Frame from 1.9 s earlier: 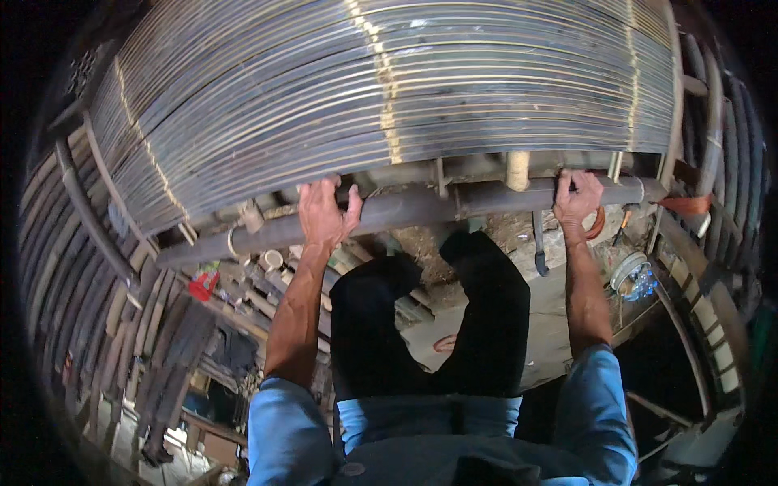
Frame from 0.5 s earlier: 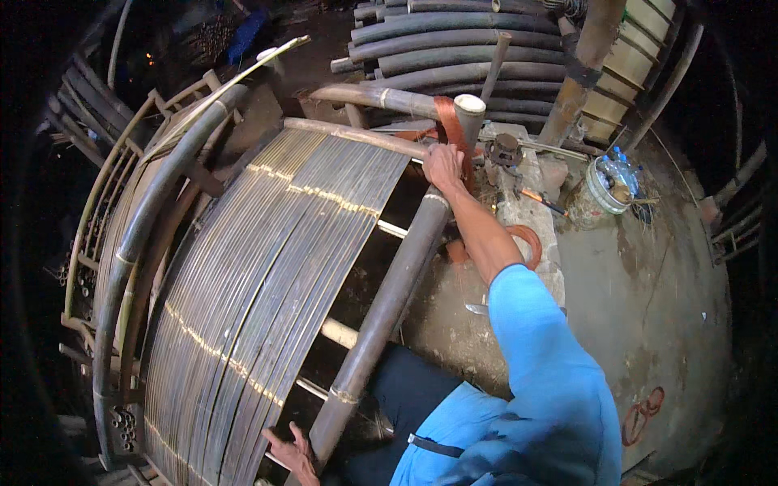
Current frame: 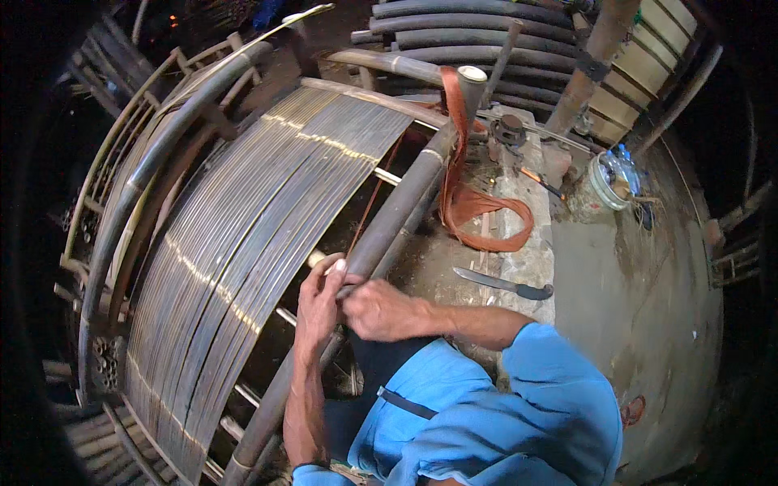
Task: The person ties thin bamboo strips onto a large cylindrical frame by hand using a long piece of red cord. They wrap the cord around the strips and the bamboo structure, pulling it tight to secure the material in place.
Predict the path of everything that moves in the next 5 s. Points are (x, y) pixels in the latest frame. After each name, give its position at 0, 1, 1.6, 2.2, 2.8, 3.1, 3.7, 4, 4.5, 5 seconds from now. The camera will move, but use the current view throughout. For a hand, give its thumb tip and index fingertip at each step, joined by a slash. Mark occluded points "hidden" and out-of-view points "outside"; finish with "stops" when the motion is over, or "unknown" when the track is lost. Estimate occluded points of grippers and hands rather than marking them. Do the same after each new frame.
thin red cord strand: (368, 213) (312, 452) (263, 446) (304, 426) (280, 432) (281, 434) (287, 434) (285, 439) (297, 443) (285, 439)
left hand: (339, 268)/(340, 260) outside (272, 458)/(280, 454) (335, 443)/(341, 440) (270, 433)/(273, 424) (267, 433)/(269, 425) (277, 431)/(282, 421) (282, 439)/(289, 434) (299, 443)/(302, 439) (285, 438)/(285, 433)
right hand: (350, 311)/(346, 310) (324, 318)/(338, 314) (269, 420)/(271, 411) (261, 411)/(272, 417) (280, 437)/(290, 436) (286, 440)/(296, 438) (289, 443)/(300, 441) (289, 444)/(285, 434) (296, 444)/(291, 440) (283, 442)/(286, 438)

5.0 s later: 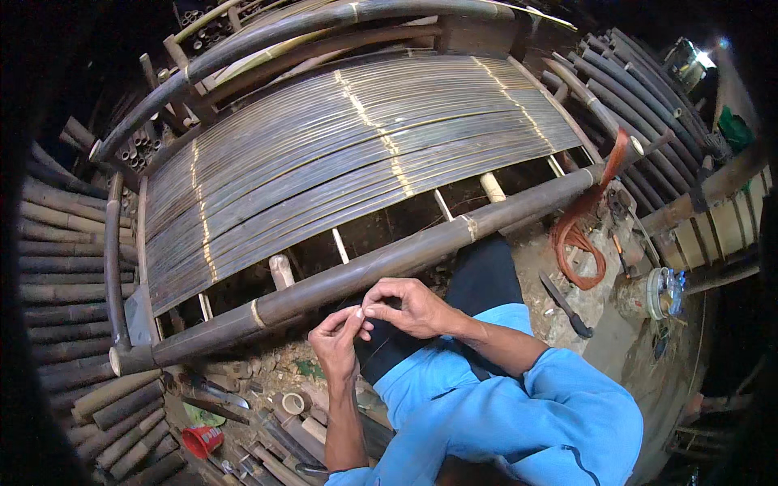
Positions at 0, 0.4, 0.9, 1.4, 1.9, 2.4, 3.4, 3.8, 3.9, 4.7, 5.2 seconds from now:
thin red cord strand: (362, 311) (365, 313) (364, 316) (364, 315) (359, 324) (341, 340) (214, 309) (207, 314) (207, 320) (228, 345) (211, 341)
left hand: (358, 311)/(359, 307) (359, 315)/(361, 307) (359, 318)/(339, 298) (357, 319)/(350, 305) (357, 329)/(358, 324) (340, 341)/(343, 336) (207, 312)/(209, 315) (200, 319)/(199, 317) (209, 329)/(208, 327) (226, 348)/(229, 344) (202, 344)/(204, 337)
right hand: (369, 311)/(368, 309) (371, 313)/(374, 304) (370, 314)/(369, 306) (368, 314)/(366, 307) (363, 321)/(360, 315) (346, 340)/(335, 333) (225, 309)/(229, 307) (209, 307)/(218, 311) (209, 307)/(218, 313) (233, 340)/(229, 332) (215, 347)/(210, 341)

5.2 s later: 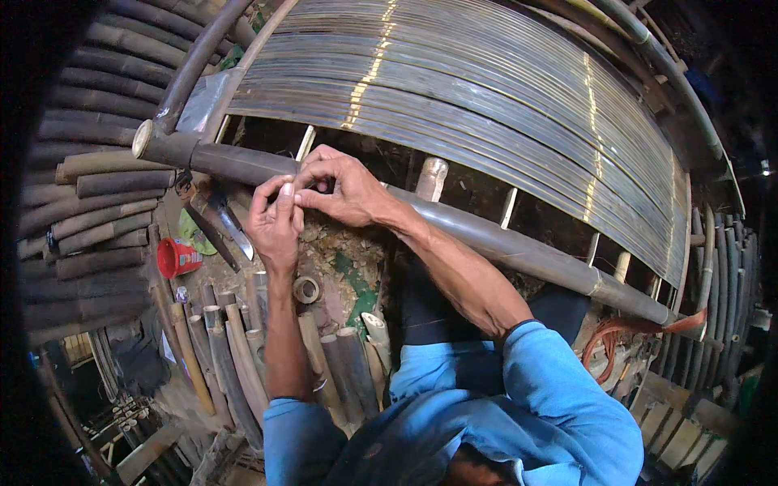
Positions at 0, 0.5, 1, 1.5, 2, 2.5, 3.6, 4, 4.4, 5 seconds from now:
thin red cord strand: (294, 191) (300, 167) (304, 169) (307, 168) (301, 177) (307, 175) (314, 167) (314, 165) (299, 166) (259, 154)
left hand: (279, 187)/(286, 180) (293, 170)/(298, 167) (299, 174)/(298, 169) (299, 178)/(298, 170) (296, 169)/(303, 166) (302, 171)/(313, 173) (306, 172)/(306, 161) (307, 174)/(306, 163) (280, 166)/(281, 165) (181, 113)/(200, 150)
right hand: (298, 203)/(294, 191) (306, 167)/(309, 163) (309, 167)/(308, 168) (309, 171)/(307, 169) (306, 188)/(307, 176) (312, 179)/(312, 171) (319, 162)/(317, 169) (318, 163)/(319, 169) (312, 165)/(316, 168) (298, 147)/(303, 147)

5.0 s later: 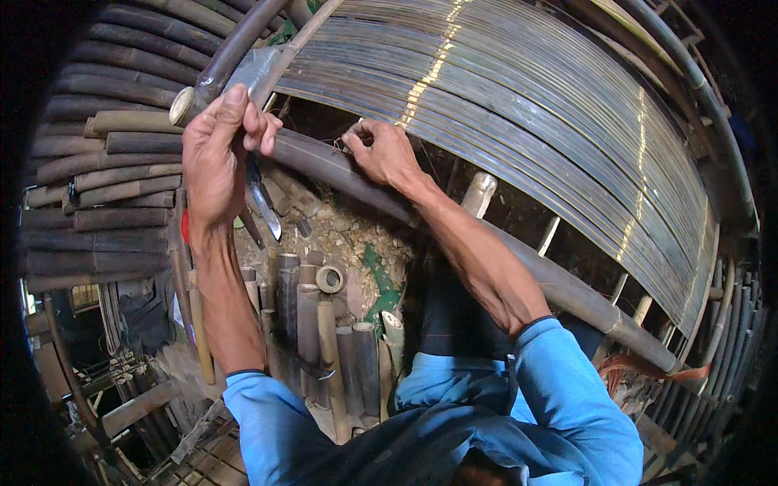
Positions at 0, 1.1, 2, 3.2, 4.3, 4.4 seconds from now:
thin red cord strand: (310, 140) (327, 118) (342, 137) (491, 333) (592, 274) (594, 277)
left hand: (233, 86)/(250, 129) (275, 79)/(286, 102) (319, 99)/(315, 113) (155, 238)/(154, 227) (581, 264)/(572, 262) (578, 265)/(570, 261)
right hand: (349, 137)/(354, 137) (343, 131)/(371, 140) (384, 150)/(408, 154) (634, 264)/(637, 256) (608, 357)/(610, 355) (608, 357)/(611, 355)

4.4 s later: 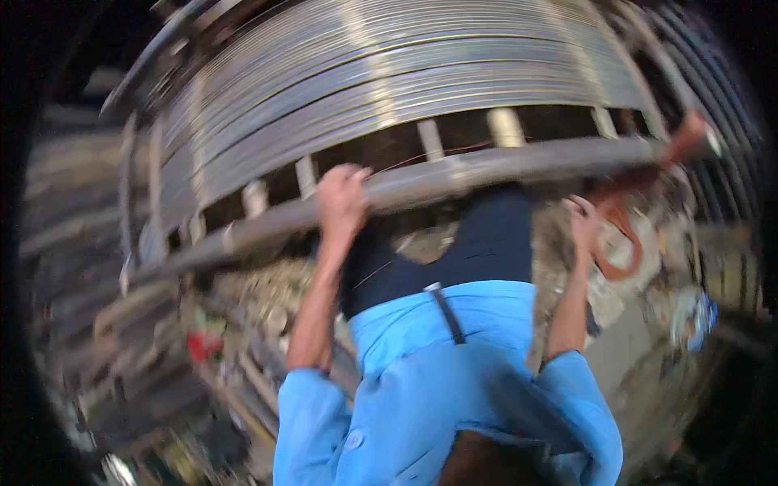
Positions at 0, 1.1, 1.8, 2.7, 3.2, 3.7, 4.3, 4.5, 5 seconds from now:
bundle of red cord: (620, 194) (651, 187) (681, 207) (664, 204) (659, 201) (656, 198) (665, 194) (695, 192) (634, 185)
left hand: (367, 171)/(367, 174) (435, 226)/(433, 221) (624, 213)/(623, 204) (617, 223)/(612, 227) (613, 220)/(608, 228) (601, 199)/(597, 201) (635, 123)/(637, 142) (626, 197)/(636, 219) (551, 238)/(546, 226)
right hand: (572, 204)/(576, 199) (645, 175)/(646, 178) (658, 211)/(649, 205) (638, 221)/(629, 224) (620, 217)/(612, 220) (628, 225)/(619, 231) (611, 236)/(598, 237) (628, 225)/(612, 225) unknown

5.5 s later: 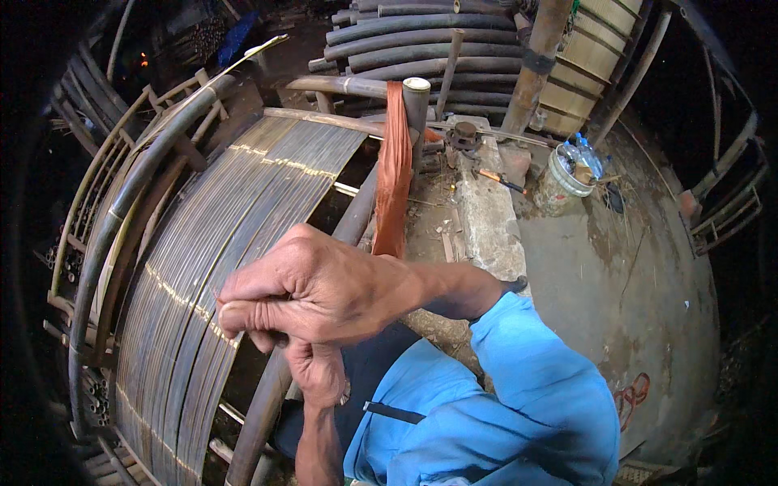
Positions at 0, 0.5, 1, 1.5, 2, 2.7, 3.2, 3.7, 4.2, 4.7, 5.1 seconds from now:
bundle of red cord: (393, 194) (395, 203) (398, 210) (429, 233) stops
thin red cord strand: (231, 334) (334, 343) (319, 396) (313, 415) (296, 397) (312, 414) (283, 460) (308, 436) (317, 359) (300, 348) (295, 384)
left hand: (313, 331)/(311, 308) (125, 427)/(132, 424) (123, 464)/(131, 457) outside outside outside outside unknown
right hand: (237, 323)/(242, 328) (361, 306)/(348, 282) (377, 281)/(361, 253) (336, 306)/(320, 266) (319, 360)/(320, 358) (324, 324)/(327, 320) (310, 312)/(312, 309) (355, 224)/(358, 223) (343, 400)/(348, 389) (311, 345)/(317, 337) (356, 268)/(373, 284)

